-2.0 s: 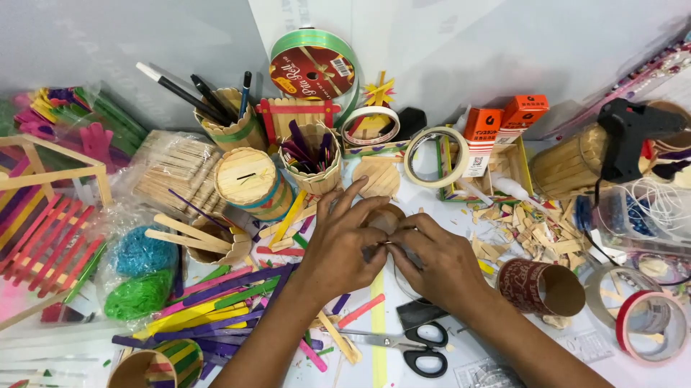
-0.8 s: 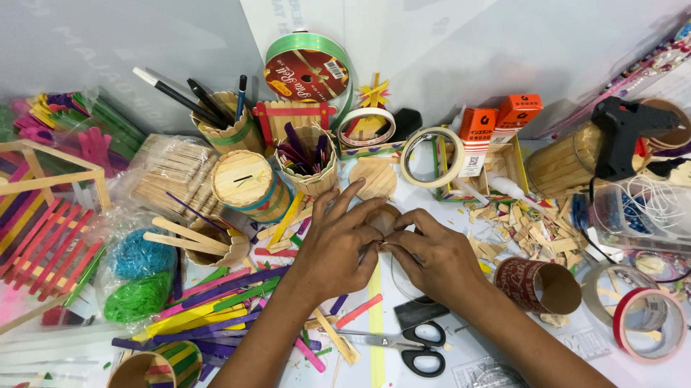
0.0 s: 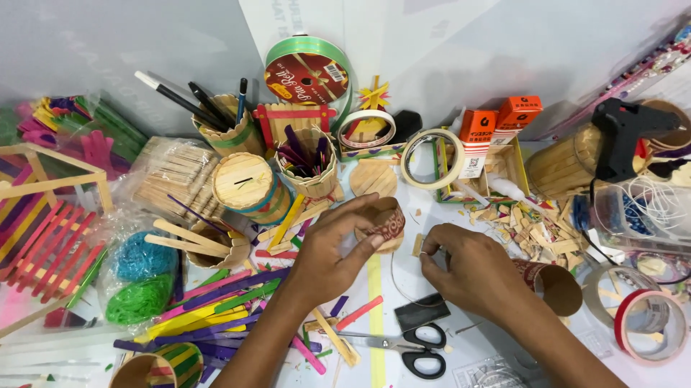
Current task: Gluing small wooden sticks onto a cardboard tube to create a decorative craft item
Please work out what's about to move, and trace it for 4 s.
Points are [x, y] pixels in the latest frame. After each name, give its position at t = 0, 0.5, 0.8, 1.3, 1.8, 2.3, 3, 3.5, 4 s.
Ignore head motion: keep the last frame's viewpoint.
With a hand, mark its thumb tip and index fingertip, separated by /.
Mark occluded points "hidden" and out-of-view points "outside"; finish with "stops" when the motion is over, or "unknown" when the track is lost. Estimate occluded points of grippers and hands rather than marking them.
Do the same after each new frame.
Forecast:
short red patterned paper cup section: [381, 219] [376, 217] [379, 220] [369, 219] [400, 247] [395, 247] [398, 241] stops
left hand: [378, 239]/[375, 233] [352, 222]/[354, 236] [357, 226]/[361, 234] [340, 214]/[345, 226] [379, 247]/[381, 258] [401, 265]/[391, 229] [381, 252]/[385, 214] [383, 250]/[382, 217] [378, 247]/[382, 214]
right hand: [428, 261]/[431, 258] [422, 265]/[430, 267] [420, 266]/[424, 270] [423, 250]/[419, 239] [415, 253]/[414, 222] [411, 261]/[410, 229] [412, 256]/[417, 226] [416, 243]/[415, 222] [414, 249]/[415, 225]

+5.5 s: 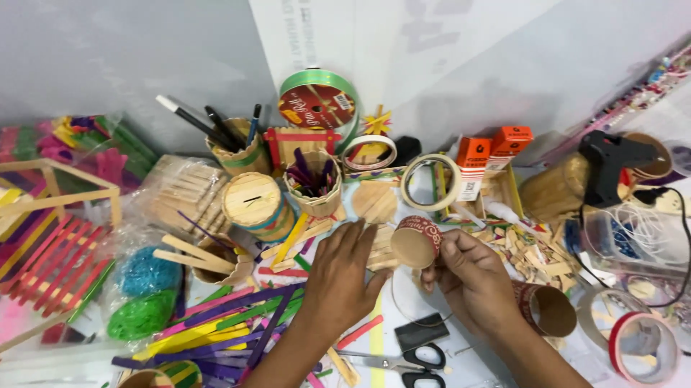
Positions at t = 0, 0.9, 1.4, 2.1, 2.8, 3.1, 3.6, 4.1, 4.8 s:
short red patterned paper cup section: [416, 241] [403, 240] [397, 242] [395, 244] [400, 243] [401, 245] [405, 250] [399, 257] [384, 248]
left hand: [390, 270]/[374, 225] [360, 245]/[355, 233] [366, 251]/[366, 235] [368, 250]/[368, 231] [387, 267]/[384, 237] [384, 268]/[382, 240] [407, 285]/[382, 234] [401, 279]/[392, 241] [372, 260]/[382, 252]
right hand: [444, 244]/[436, 254] [413, 266]/[412, 259] [402, 270]/[397, 257] [412, 269]/[395, 258] [404, 271]/[399, 258] [404, 273]/[400, 265] [407, 275]/[402, 268] [401, 279]/[396, 266] [391, 282]/[379, 259]

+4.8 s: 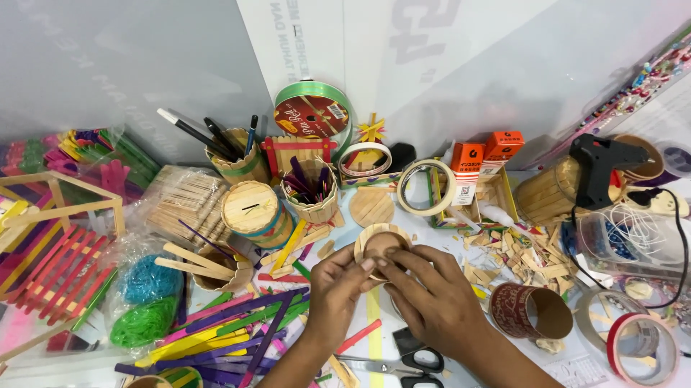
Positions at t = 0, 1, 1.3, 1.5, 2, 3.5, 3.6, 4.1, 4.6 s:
short red patterned paper cup section: [384, 251] [405, 258] [404, 265] [403, 277] [405, 292] [365, 259] [366, 259] [365, 257] [371, 262]
round wooden stick disc: [382, 249] [404, 269] [396, 274] [396, 277] [401, 280] [361, 251] [362, 252] [360, 250] [364, 254]
left hand: [372, 263]/[383, 256] [358, 271]/[358, 224] [393, 317]/[380, 219] [400, 321]/[389, 224] [385, 326]/[396, 235] [362, 256]/[340, 210] [362, 256]/[340, 211] [359, 255]/[334, 208] [363, 264]/[336, 209]
right hand: [391, 284]/[379, 262] [414, 280]/[411, 248] [408, 288]/[405, 275] [409, 307]/[403, 290] [415, 316]/[409, 302] [395, 274]/[416, 252] [396, 273]/[417, 250] [394, 275]/[415, 249] [395, 276]/[413, 255]

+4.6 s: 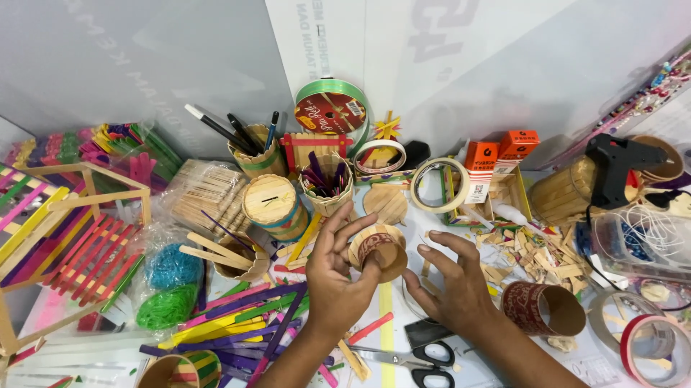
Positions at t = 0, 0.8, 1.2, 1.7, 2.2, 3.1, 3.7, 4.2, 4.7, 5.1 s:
short red patterned paper cup section: [383, 257] [386, 262] [386, 262] [390, 270] [389, 267] [394, 265] [396, 268] [400, 267] [408, 266] [407, 269]
round wooden stick disc: [377, 248] [380, 252] [380, 252] [387, 257] [384, 255] [393, 265] [395, 275] [396, 275] [407, 276] [407, 280]
left hand: [376, 258]/[351, 204] [389, 266]/[345, 205] [392, 261]/[339, 203] [391, 267]/[370, 242] [391, 271]/[344, 223] [390, 266]/[359, 201] [383, 254]/[366, 209] [373, 241]/[374, 209] [384, 254]/[391, 216] [386, 289]/[402, 267]
right hand: [406, 272]/[425, 251] [408, 274]/[429, 249] [408, 273]/[428, 245] [408, 274]/[427, 245] [405, 272]/[428, 245] [400, 283]/[400, 269] [403, 286]/[402, 273] [402, 282]/[405, 270] [418, 285]/[415, 265] [414, 285]/[414, 268]

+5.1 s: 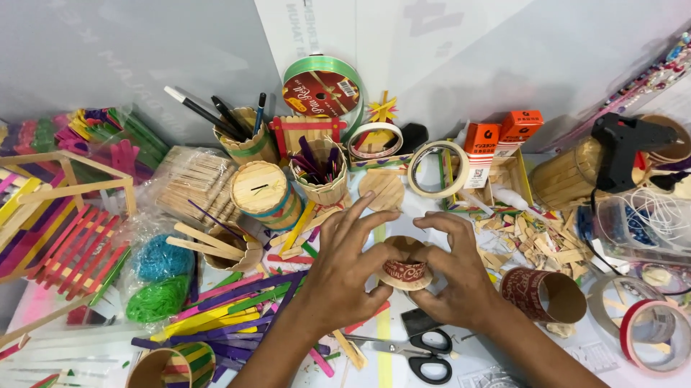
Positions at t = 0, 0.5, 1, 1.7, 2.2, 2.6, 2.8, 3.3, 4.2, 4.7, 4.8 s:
short red patterned paper cup section: [404, 260] [397, 265] [387, 252] [383, 249] stops
round wooden stick disc: [404, 271] [398, 275] [389, 262] [386, 259] stops
small white glue bottle: [512, 198] [512, 198] [512, 198] [512, 198] hidden hidden hidden [507, 191] [512, 182] [515, 176] [512, 181]
left hand: [382, 280]/[398, 258] [392, 281]/[393, 273] [379, 270]/[387, 258] [375, 268]/[380, 257] [378, 266]/[385, 253] [374, 267]/[383, 254] stops
right hand: [411, 275]/[411, 258] [400, 279]/[401, 264] [460, 270]/[460, 220] [523, 222]/[527, 209] [508, 209]/[517, 185] [533, 207]/[519, 204] [530, 196]/[524, 199] [537, 195]/[529, 198] [506, 189]/[500, 170] [521, 178]/[520, 183] [533, 175]/[537, 188]

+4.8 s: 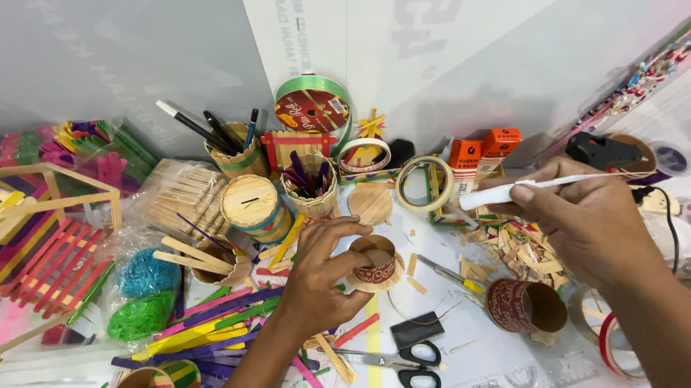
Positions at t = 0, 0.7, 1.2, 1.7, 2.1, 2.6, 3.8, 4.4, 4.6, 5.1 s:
small white glue bottle: [497, 195] [461, 279] [475, 262] [466, 260] stops
right hand: [516, 190]/[519, 202] [463, 291]/[447, 262] [473, 278]/[462, 255] [473, 271]/[460, 250] [475, 266]/[459, 250] [477, 266]/[460, 251] [491, 258]/[457, 256] [487, 260]/[458, 255] [485, 260]/[458, 253] [492, 256]/[462, 250]

